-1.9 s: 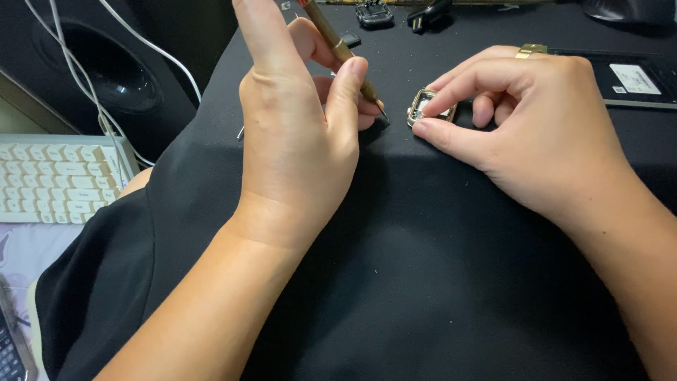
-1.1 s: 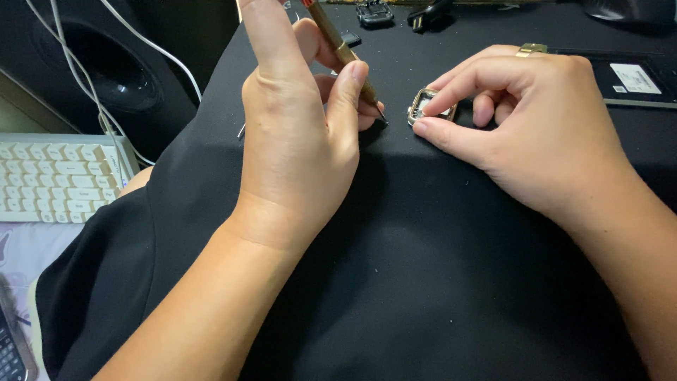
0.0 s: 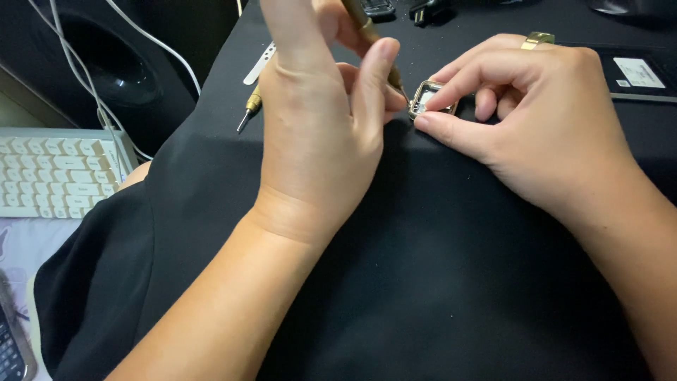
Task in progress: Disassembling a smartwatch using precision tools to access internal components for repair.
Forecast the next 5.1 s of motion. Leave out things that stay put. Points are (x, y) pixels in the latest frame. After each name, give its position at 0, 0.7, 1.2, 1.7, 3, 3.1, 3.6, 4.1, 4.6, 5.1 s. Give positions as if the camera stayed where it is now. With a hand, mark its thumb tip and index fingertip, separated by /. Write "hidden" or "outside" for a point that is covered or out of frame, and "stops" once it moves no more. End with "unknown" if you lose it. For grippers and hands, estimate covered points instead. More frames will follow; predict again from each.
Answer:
brass precision screwdriver with red band: (367, 30) (383, 27) (389, 30) (394, 31) (349, 33) (351, 34) (331, 46) (331, 47) (366, 27) (354, 31)
left hand: (386, 38)/(343, 18) (403, 44)/(365, 5) (404, 50)/outside (406, 54)/(377, 14) (362, 41)/(317, 9) (367, 40)/(321, 7) (344, 38)/(301, 21) (346, 37)/(302, 24) (390, 21)/(343, 15) (377, 20)/(329, 14)
right hand: (418, 117)/(433, 116) (419, 117)/(432, 115) (419, 117)/(433, 115) (419, 118)/(433, 116) (418, 118)/(438, 120) (418, 119)/(439, 121) (419, 117)/(441, 122) (420, 116)/(442, 124) (417, 117)/(433, 112) (415, 117)/(425, 101)

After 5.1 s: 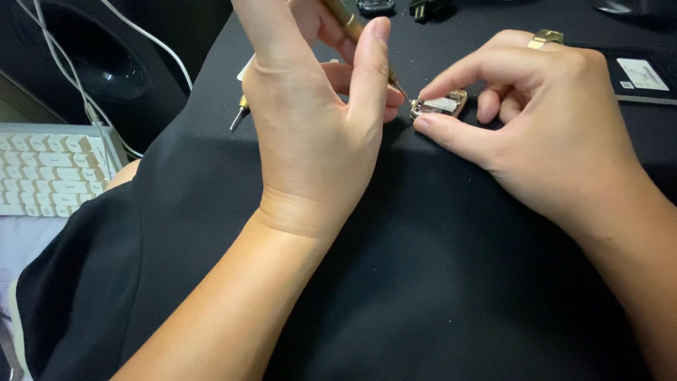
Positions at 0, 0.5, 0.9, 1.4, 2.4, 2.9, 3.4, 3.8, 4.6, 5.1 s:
brass precision screwdriver with red band: (353, 28) (375, 23) (388, 27) (401, 31) (434, 24) outside (431, 0) (428, 14) (432, 11) outside
left hand: (378, 17)/(326, 9) (403, 18)/outside (413, 26)/(367, 7) (422, 38)/(388, 5) (434, 44)/(423, 2) (432, 9)/outside (434, 24)/outside (419, 30)/outside (435, 32)/outside outside
right hand: (415, 118)/(425, 101) (419, 124)/(441, 124) (420, 123)/(443, 125) (418, 125)/(448, 125) (417, 125)/(448, 126) (418, 125)/(444, 125) (418, 124)/(445, 123) (417, 126)/(445, 124) (420, 126)/(445, 124) (422, 122)/(443, 115)

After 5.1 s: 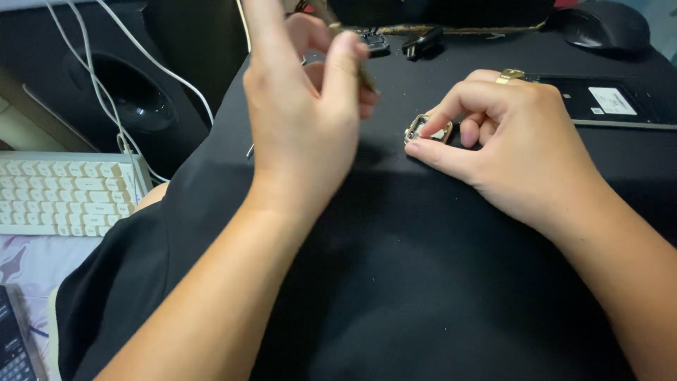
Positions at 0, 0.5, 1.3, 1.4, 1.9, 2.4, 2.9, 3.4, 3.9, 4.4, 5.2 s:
brass precision screwdriver with red band: (341, 38) (331, 64) (310, 88) (308, 94) (313, 95) stops
left hand: (349, 43)/(318, 36) (334, 65)/(311, 8) (318, 92)/(317, 66) (318, 99)/(319, 80) (322, 98)/(315, 66) (315, 100)/(311, 68) (316, 99)/(313, 70) stops
right hand: (411, 148)/(428, 142) (427, 154)/(410, 94) (423, 148)/(417, 108) (423, 148)/(418, 108) (427, 151)/(420, 104) (424, 153)/(426, 100) (416, 155)/(414, 94) (414, 152)/(413, 101) stops

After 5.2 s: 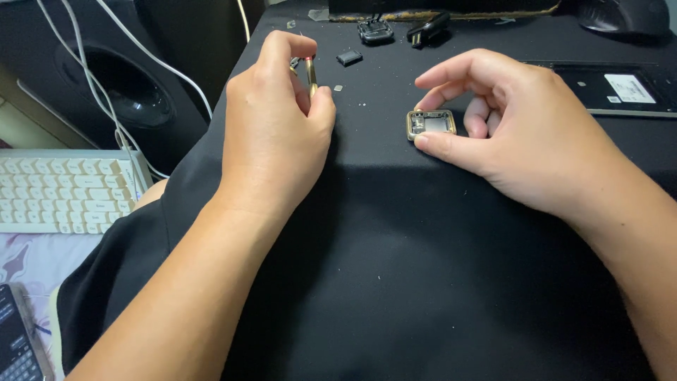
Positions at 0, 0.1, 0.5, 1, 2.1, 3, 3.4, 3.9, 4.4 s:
brass precision screwdriver with red band: (313, 87) (313, 86) (313, 87) (314, 88) (310, 85) (300, 55) (303, 55) (325, 64) (363, 62)
left hand: (316, 92)/(316, 57) (318, 91)/(316, 56) (318, 91)/(316, 59) (317, 92)/(317, 60) (315, 88)/(312, 55) (309, 51)/(286, 40) (317, 43)/(280, 23) (334, 47)/(300, 21) (373, 43)/(338, 19)
right hand: (423, 142)/(417, 92) (424, 142)/(416, 91) (422, 143)/(418, 89) (429, 144)/(416, 84) (437, 147)/(416, 106) (428, 147)/(418, 95) (417, 141)/(421, 96) (416, 140)/(422, 94) (422, 122)/(426, 110)

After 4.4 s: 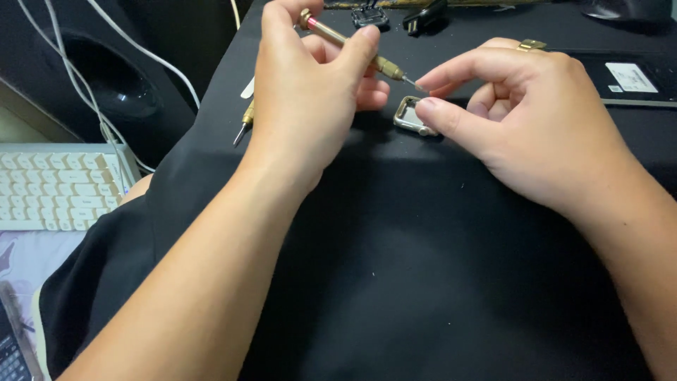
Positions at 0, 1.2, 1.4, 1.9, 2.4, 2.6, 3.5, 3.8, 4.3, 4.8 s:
brass precision screwdriver with red band: (358, 51) (365, 59) (365, 59) (365, 59) (365, 59) (365, 60) (364, 59) (354, 44) (392, 43) (410, 44)
opened gold smartwatch case: (417, 116) (417, 116) (417, 116) (417, 116) (417, 116) (417, 116) (423, 114) (422, 111) (429, 108) (432, 108)
left hand: (368, 30)/(330, 5) (380, 40)/(343, 15) (380, 40)/(344, 18) (379, 40)/(344, 18) (379, 42)/(344, 17) (379, 39)/(344, 14) (380, 39)/(337, 13) (369, 28)/(320, 4) (414, 42)/(373, 31) (426, 52)/(399, 31)
right hand: (420, 114)/(424, 101) (420, 114)/(428, 107) (420, 113)/(430, 108) (421, 112)/(430, 108) (422, 113)/(431, 110) (422, 113)/(433, 116) (413, 148)/(424, 81) (418, 131)/(434, 76) (421, 122)/(441, 73) (413, 128)/(442, 73)

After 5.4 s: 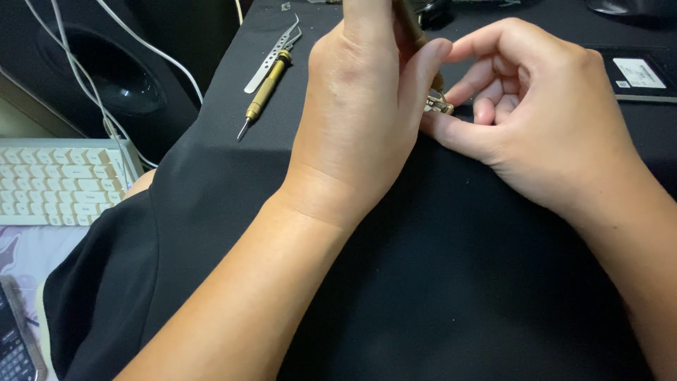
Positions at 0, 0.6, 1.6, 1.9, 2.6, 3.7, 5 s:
brass precision screwdriver with red band: (417, 38) (457, 44) (483, 39) (473, 42) (475, 37) (469, 41) (320, 46)
opened gold smartwatch case: (436, 103) (429, 103) (430, 103) (430, 104) hidden (428, 107) (423, 112)
left hand: (432, 49)/(408, 23) (448, 68)/(469, 34) (459, 63)/(513, 28) (469, 65)/(482, 49) (464, 57)/(497, 14) (463, 67)/outside (326, 45)/outside
right hand: (421, 122)/(445, 69) (435, 125)/(443, 66) (461, 116)/(478, 100) (450, 120)/(458, 85) (439, 121)/(448, 75) (441, 117)/(464, 87) (427, 132)/(432, 62)

